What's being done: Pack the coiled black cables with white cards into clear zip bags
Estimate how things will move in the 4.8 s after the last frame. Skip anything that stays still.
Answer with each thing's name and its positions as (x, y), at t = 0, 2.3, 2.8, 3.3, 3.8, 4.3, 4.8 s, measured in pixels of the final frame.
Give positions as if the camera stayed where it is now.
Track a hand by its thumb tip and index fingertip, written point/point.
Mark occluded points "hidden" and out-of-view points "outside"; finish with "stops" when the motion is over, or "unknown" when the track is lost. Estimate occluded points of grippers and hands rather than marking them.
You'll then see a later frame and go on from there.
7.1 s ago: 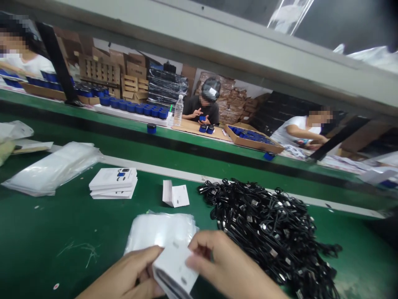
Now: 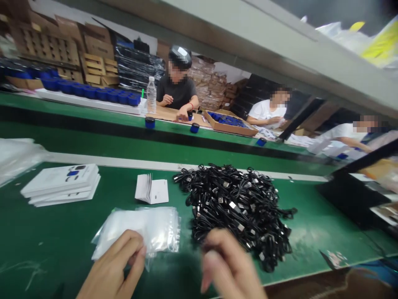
clear zip bag: (142, 253) (141, 285) (150, 277) (148, 279) (143, 287) (141, 281) (142, 288)
coiled black cable: (210, 249) (143, 295) (149, 284) (149, 290) (144, 292) (145, 286) (145, 294)
folded white card: hidden (129, 298) outside outside (132, 298) (131, 290) outside
right hand: (212, 244)/(204, 242) (164, 261)/(163, 272) (155, 270)/(156, 256) (162, 265)/(155, 270) (155, 272)/(151, 283) (158, 264)/(156, 274) (155, 266)/(149, 278)

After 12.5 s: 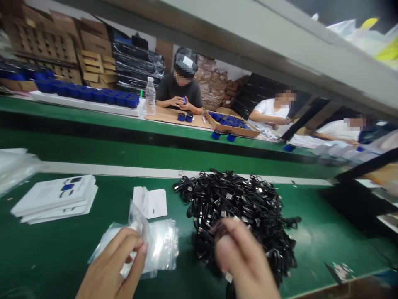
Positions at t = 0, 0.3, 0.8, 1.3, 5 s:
clear zip bag: (137, 230) (133, 234) (146, 240) (154, 267) (142, 284)
coiled black cable: (220, 233) (153, 258) (158, 264) hidden hidden
left hand: (146, 246)/(143, 256) (139, 250)/(141, 252) (143, 265)/(149, 265) (153, 276)/(152, 270) (138, 274)/(140, 286)
right hand: (219, 236)/(211, 222) (149, 268)/(136, 248) (166, 278)/(139, 260) (157, 260)/(159, 266) (149, 270)/(144, 283)

